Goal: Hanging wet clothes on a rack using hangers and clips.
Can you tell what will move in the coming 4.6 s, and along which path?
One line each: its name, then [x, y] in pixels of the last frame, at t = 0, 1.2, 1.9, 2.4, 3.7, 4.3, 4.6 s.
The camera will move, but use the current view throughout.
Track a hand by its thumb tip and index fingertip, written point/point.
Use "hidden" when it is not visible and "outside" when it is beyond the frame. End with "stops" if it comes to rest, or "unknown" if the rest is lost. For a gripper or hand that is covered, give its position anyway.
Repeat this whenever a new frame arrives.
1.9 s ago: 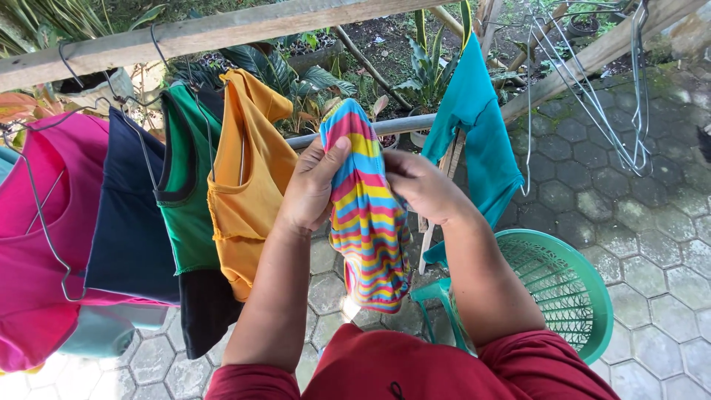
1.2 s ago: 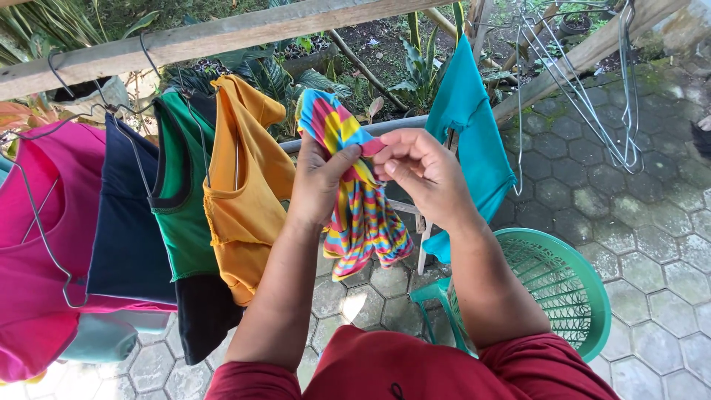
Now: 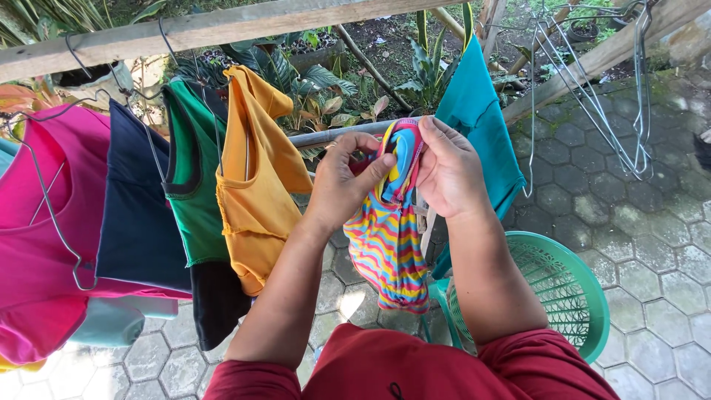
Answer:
colorful striped garment: [389, 222] [364, 226] [361, 199] [380, 191] [390, 158] [348, 148] [359, 157]
left hand: [389, 157]/[375, 150] [355, 142]/[360, 140] [322, 123]/[326, 125] [335, 108]/[339, 86] [365, 159]/[371, 146] [308, 126]/[333, 109] [301, 127]/[328, 110]
right hand: [433, 119]/[415, 123] [414, 139]/[407, 137] [412, 141]/[414, 145] [414, 140]/[418, 140] [434, 111]/[421, 94] [401, 190]/[391, 169] [424, 161]/[399, 154]

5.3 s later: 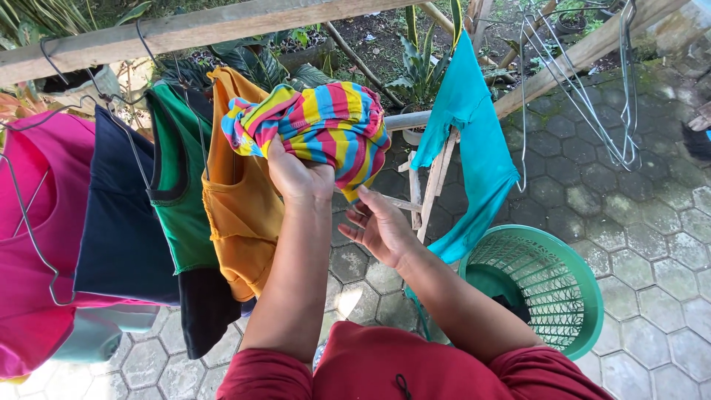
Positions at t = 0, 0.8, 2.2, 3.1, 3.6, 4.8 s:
colorful striped garment: [317, 131] [305, 126] [300, 128] [306, 132] [303, 132] [343, 155]
left hand: [274, 130]/[287, 105] [263, 128]/[274, 103] [256, 131]/[266, 107] [263, 131]/[273, 107] [259, 131]/[270, 108] [316, 141]/[335, 120]
right hand: [367, 190]/[362, 194] [371, 187]/[376, 175] [423, 155]/[408, 162] [414, 162]/[409, 163] [396, 187]/[406, 167] [396, 135]/[410, 103]

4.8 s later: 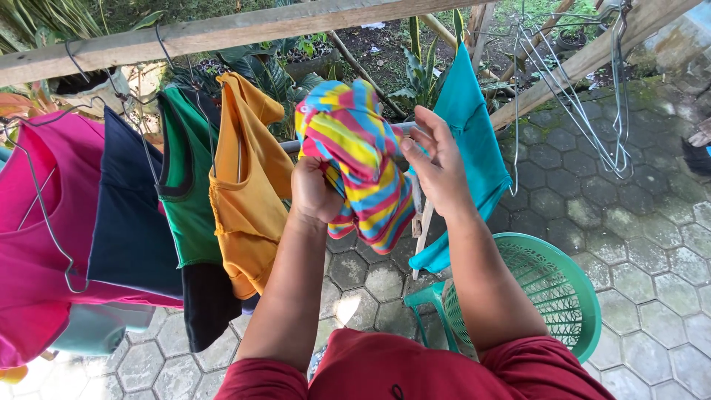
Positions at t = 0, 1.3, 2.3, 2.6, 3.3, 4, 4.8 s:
colorful striped garment: [353, 161] [413, 169] [410, 169] [412, 170] [410, 171] [415, 172] [422, 179]
bunch of wire hangers: [591, 102] [593, 84] [605, 107] [600, 105] [598, 105] [605, 105] [585, 93]
left hand: [327, 147]/[347, 128] [388, 141]/[406, 128] [384, 141]/[403, 130] [387, 142]/[407, 130] [388, 143]/[407, 132] [397, 142]/[425, 127] [405, 150]/[426, 132]
right hand: [406, 143]/[420, 113] [617, 122]/[631, 109] [641, 112]/[650, 90] [654, 96]/[658, 72] [669, 98]/[672, 74] [681, 124]/[678, 81] [522, 148]/[550, 100]

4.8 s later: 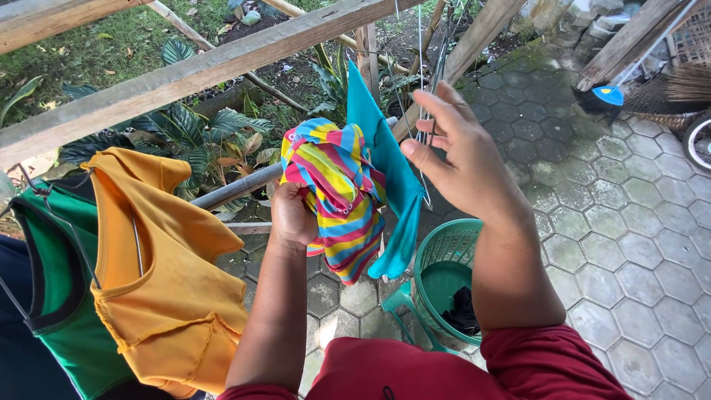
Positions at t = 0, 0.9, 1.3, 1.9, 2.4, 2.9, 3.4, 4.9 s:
colorful striped garment: [336, 194] [335, 199] [333, 198] [360, 230] [395, 223] [414, 244] [433, 237] [421, 282]
bunch of wire hangers: [431, 89] [452, 87] [441, 79] [427, 97] [425, 96] [441, 87] [422, 84] [486, 192]
left hand: [309, 172]/[326, 148] [308, 178]/[320, 162] [306, 178]/[316, 161] [348, 177]/[353, 148] [418, 159]/[423, 142] [468, 199]/[445, 135] [461, 179]/[450, 134] [454, 220]/[454, 214]
right hand: [403, 148]/[412, 98] [529, 85]/[512, 54] [492, 49]/[476, 43] [411, 144]/[416, 107] [428, 121]/[414, 78] [468, 108]/[458, 70] [410, 104]/[408, 85] [465, 184]/[459, 152]

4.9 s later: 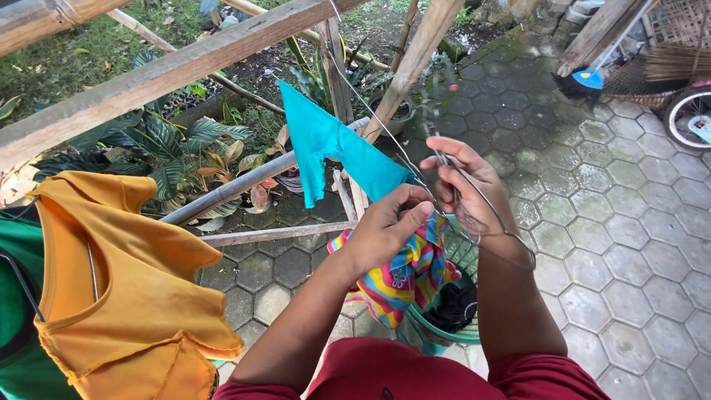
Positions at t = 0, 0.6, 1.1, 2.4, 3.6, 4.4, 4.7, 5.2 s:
colorful striped garment: [400, 270] [378, 295] [343, 349] [323, 251] [326, 264] [310, 270] stops
bunch of wire hangers: [461, 178] [611, 280] [498, 339] [319, 186] [315, 193] [292, 202] stops
wire hanger: hidden hidden hidden hidden hidden [405, 95] [395, 97] [401, 81]
teal garment on a wire hanger: [336, 147] [336, 147] [336, 147] [406, 129] [319, 132] stops
left hand: [429, 207]/[430, 202] [404, 235]/[412, 229] [347, 269]/[369, 271] [319, 168]/[329, 178] [317, 185]/[331, 191] [296, 190]/[313, 200] stops
right hand: [440, 171]/[433, 140] [678, 311]/[657, 273] [523, 341]/[480, 322] [444, 72]/[428, 43] [330, 144]/[323, 152] [364, 20]/[352, 34] [355, 21]/[343, 33] outside/[348, 11]

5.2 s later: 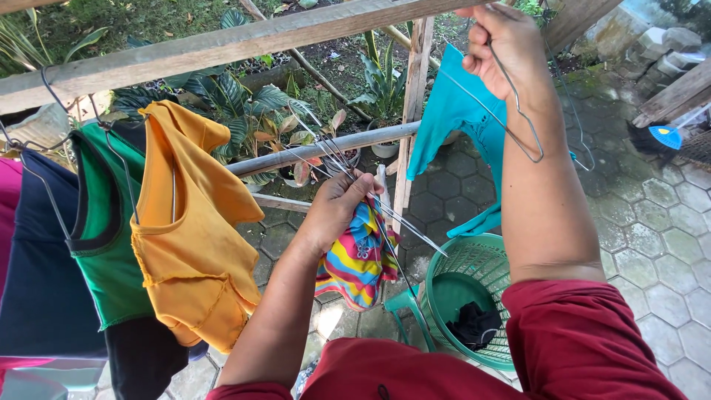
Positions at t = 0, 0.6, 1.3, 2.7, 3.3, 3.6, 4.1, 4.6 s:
colorful striped garment: [358, 256] [358, 254] [357, 257] [373, 260] [388, 255] [381, 252] [367, 253] [368, 253]
bunch of wire hangers: [360, 187] [363, 188] [362, 193] [407, 159] [405, 147] [399, 154] stops
wire hanger: [494, 94] [495, 126] [483, 118] stops
left hand: [369, 177]/[377, 192] [374, 181]/[378, 194] [366, 180]/[370, 188] [397, 188]/[405, 186] [416, 187]/[417, 194] [401, 176]/[404, 183] [403, 189]/[402, 188] [401, 193]/[402, 194]
right hand: [481, 2]/[463, 14] [514, 78]/[520, 49] [387, 209]/[376, 185] [415, 145]/[409, 133] [419, 120]/[412, 104] [414, 133]/[404, 113] [406, 141]/[396, 122] [416, 152]/[401, 131]

